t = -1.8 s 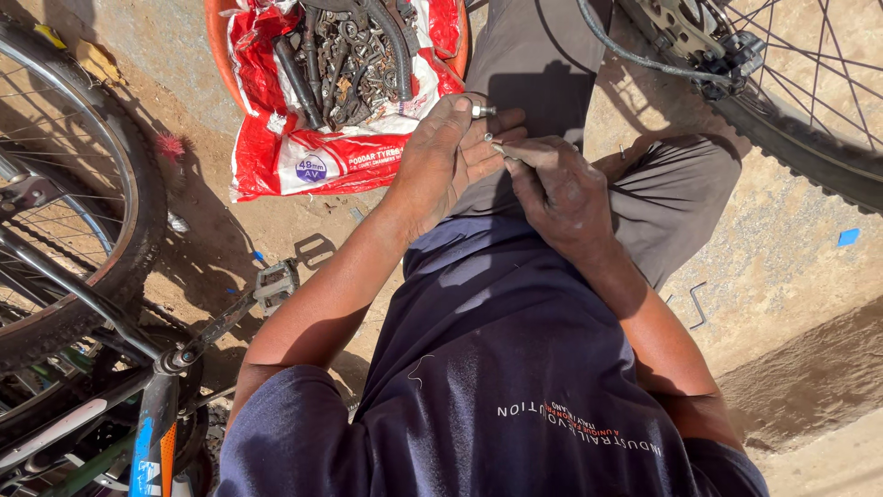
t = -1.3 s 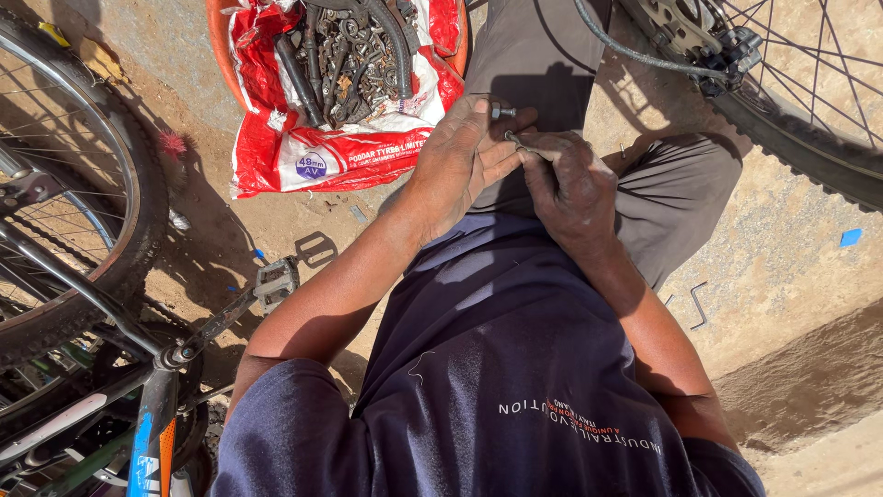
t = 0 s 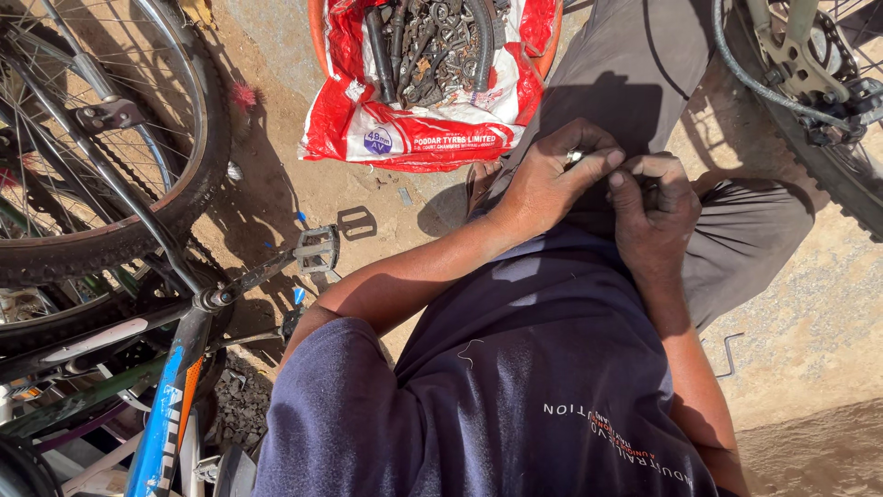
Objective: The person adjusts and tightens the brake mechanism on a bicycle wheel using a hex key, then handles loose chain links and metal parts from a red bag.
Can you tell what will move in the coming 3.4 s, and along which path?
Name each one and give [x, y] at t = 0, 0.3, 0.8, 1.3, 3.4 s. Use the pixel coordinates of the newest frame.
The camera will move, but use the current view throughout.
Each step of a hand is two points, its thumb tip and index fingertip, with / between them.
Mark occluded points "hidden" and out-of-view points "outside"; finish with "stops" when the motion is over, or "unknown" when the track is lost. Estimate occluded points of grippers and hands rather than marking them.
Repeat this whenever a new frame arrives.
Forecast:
thin dark bolt: hidden [626, 170] [637, 153] [632, 164] hidden
right hand: [616, 171]/[629, 173] [637, 174]/[625, 175] [642, 153]/[641, 142] [650, 164]/[643, 141] [661, 175]/[653, 168]

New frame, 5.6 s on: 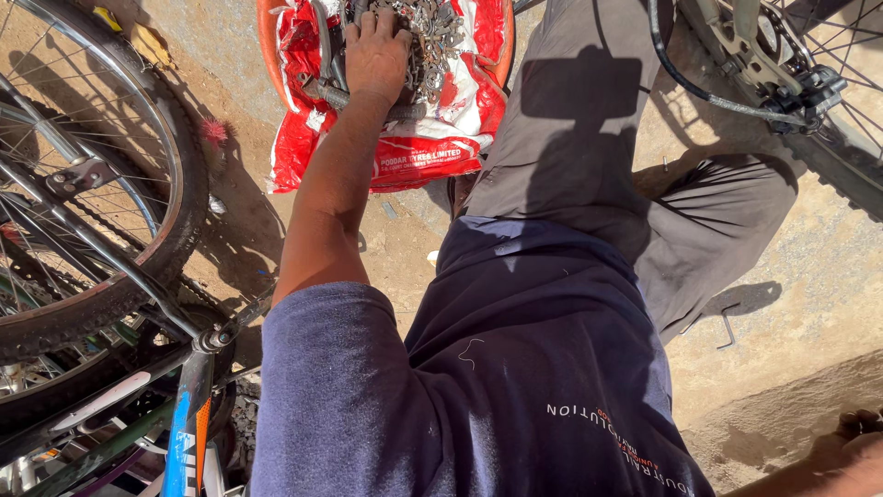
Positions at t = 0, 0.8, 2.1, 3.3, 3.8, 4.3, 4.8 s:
black disc brake caliper: [808, 98] [808, 98] [813, 108] [791, 105] [795, 108] [800, 125] [801, 117]
left hand: [398, 47]/[402, 36] [503, 115]/[500, 99] [788, 98]/[834, 66] [764, 108]/[771, 76] [789, 94]/[812, 67] [604, 218]/[619, 196] [589, 199]/[595, 173]

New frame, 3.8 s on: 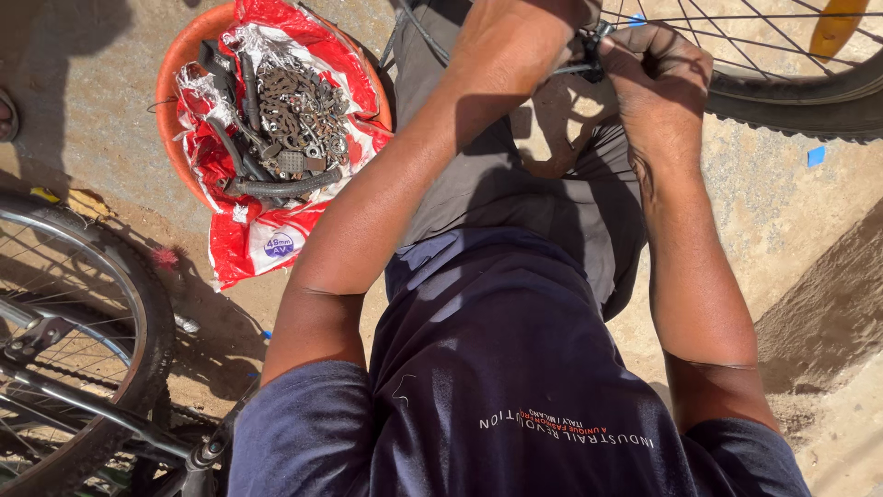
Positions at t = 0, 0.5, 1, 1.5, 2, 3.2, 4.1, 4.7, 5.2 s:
black disc brake caliper: [590, 48] [592, 60] [605, 52] [607, 50] [605, 50] [618, 60] stops
left hand: [570, 40]/[576, 12] [482, 195]/[484, 172] [467, 184]/[460, 160] [466, 183]/[459, 161] [465, 180]/[457, 159] [296, 116]/[280, 95] [288, 116]/[284, 101] stops
right hand: [603, 47]/[607, 46] [597, 52]/[609, 49] [616, 51]/[622, 55] [622, 51]/[630, 60] [619, 47]/[621, 53] [638, 66]/[644, 71] [690, 109]/[692, 113] [680, 143]/[684, 147] [666, 145]/[667, 158]

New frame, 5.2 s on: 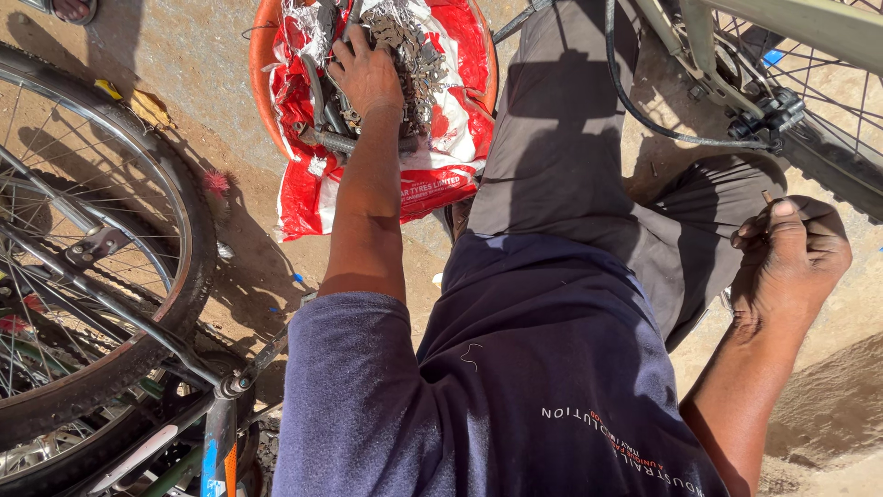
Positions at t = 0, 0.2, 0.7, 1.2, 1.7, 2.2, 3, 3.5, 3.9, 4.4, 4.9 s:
thin dark bolt: [767, 197] [766, 199] [759, 202] [753, 196] [740, 190] [736, 194] [731, 196] [732, 198] [729, 199] [738, 205] [742, 210]
rusty bicycle chain: [410, 46] [410, 46] [410, 46] [407, 47] [392, 61] [381, 54] [378, 59] [371, 64] [376, 64] [384, 37] [383, 26]
left hand: [380, 67]/[382, 60] [384, 66]/[385, 56] [378, 68]/[386, 54] [380, 58]/[371, 47] [343, 71]/[341, 61] [419, 81]/[400, 72] [397, 106]/[389, 97] [410, 79]/[413, 54] [394, 122]/[392, 115] [398, 62]/[406, 53] [410, 57]/[407, 52]
right hand: [778, 209]/[774, 223] [776, 208]/[773, 222] [769, 211]/[768, 220] [763, 206]/[760, 211] [750, 199]/[748, 208] [747, 203]/[746, 213] [741, 205]/[739, 214] [743, 207]/[743, 217] [741, 208]/[739, 219] [749, 212]/[746, 226] [753, 217]/[751, 227]

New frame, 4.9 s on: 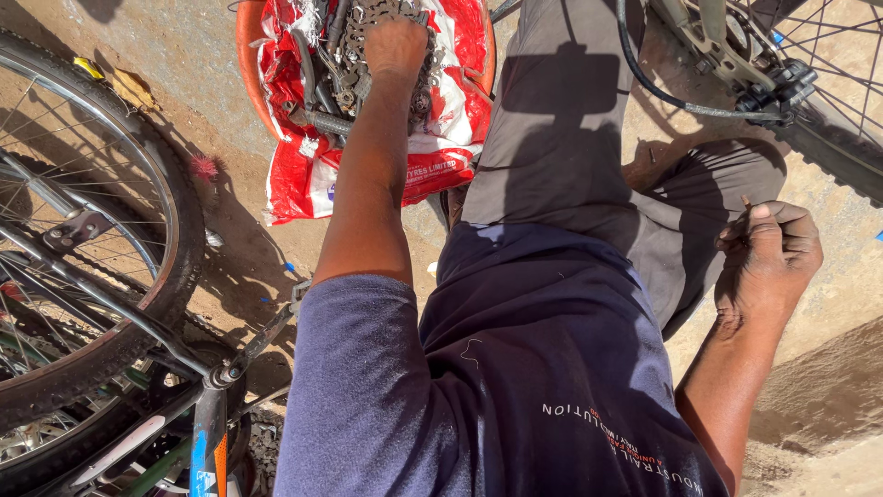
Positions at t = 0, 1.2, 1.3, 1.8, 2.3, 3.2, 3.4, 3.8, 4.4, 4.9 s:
thin dark bolt: [746, 203] [715, 218] [730, 210] [823, 167] hidden hidden hidden hidden hidden hidden
black disc brake caliper: [782, 90] [782, 90] [782, 90] [782, 90] [792, 100] [778, 105] [778, 104] [767, 102] [759, 95] [763, 93]
rusty bicycle chain: [379, 14] [450, 51] stops
left hand: [407, 45]/[404, 40] [682, 213]/[677, 207] [710, 212]/[706, 202] [759, 147]/[793, 134] [781, 105]/[808, 62] [744, 105]/[792, 64] [750, 105]/[806, 61] [752, 103]/[800, 63] [742, 95]/[769, 66] [740, 90]/[753, 51]
right hand: [758, 210]/[755, 221] [714, 215]/[735, 196] [723, 220]/[751, 196] [808, 189]/[845, 169] outside [848, 141]/[860, 123] [837, 130]/[849, 113] [818, 125]/[831, 107] [812, 116]/[827, 101] [826, 119]/[834, 99]

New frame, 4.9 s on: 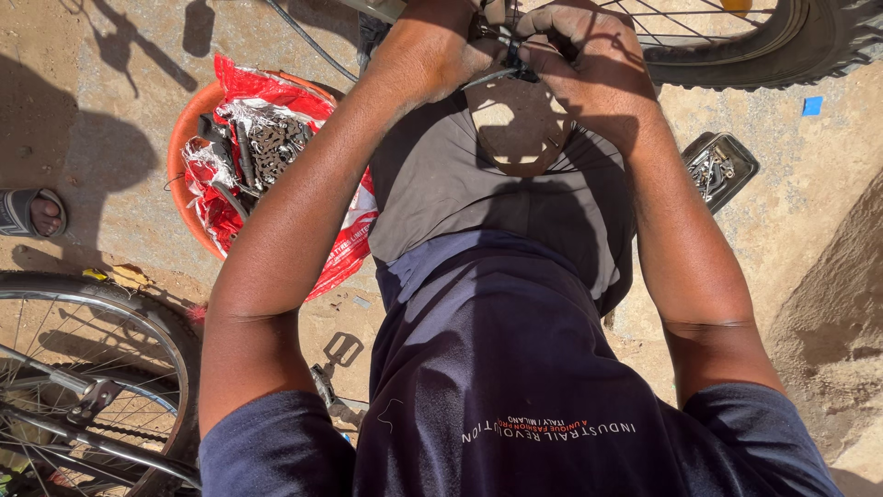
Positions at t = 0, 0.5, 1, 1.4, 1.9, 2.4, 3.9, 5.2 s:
black disc brake caliper: [512, 50] [510, 49] [500, 40] [511, 41] [518, 51] [480, 52] [483, 35] [485, 32]
long hex key: [731, 236] [731, 236] [731, 236] [731, 236] [731, 236] [731, 236] [731, 214] hidden
left hand: [486, 59]/[477, 27] [476, 20]/[477, 18] [480, 40]/[468, 18] [477, 52]/[470, 28] [488, 61]/[475, 37] [457, 63]/[460, 44] [472, 39]/[463, 22] [467, 34]/[461, 21]
right hand: [527, 51]/[525, 34] [524, 53]/[533, 38] [506, 48]/[518, 27] [517, 53]/[522, 17] [527, 49]/[528, 31] [509, 72]/[522, 57] [706, 221]/[711, 222] [707, 199]/[701, 210]

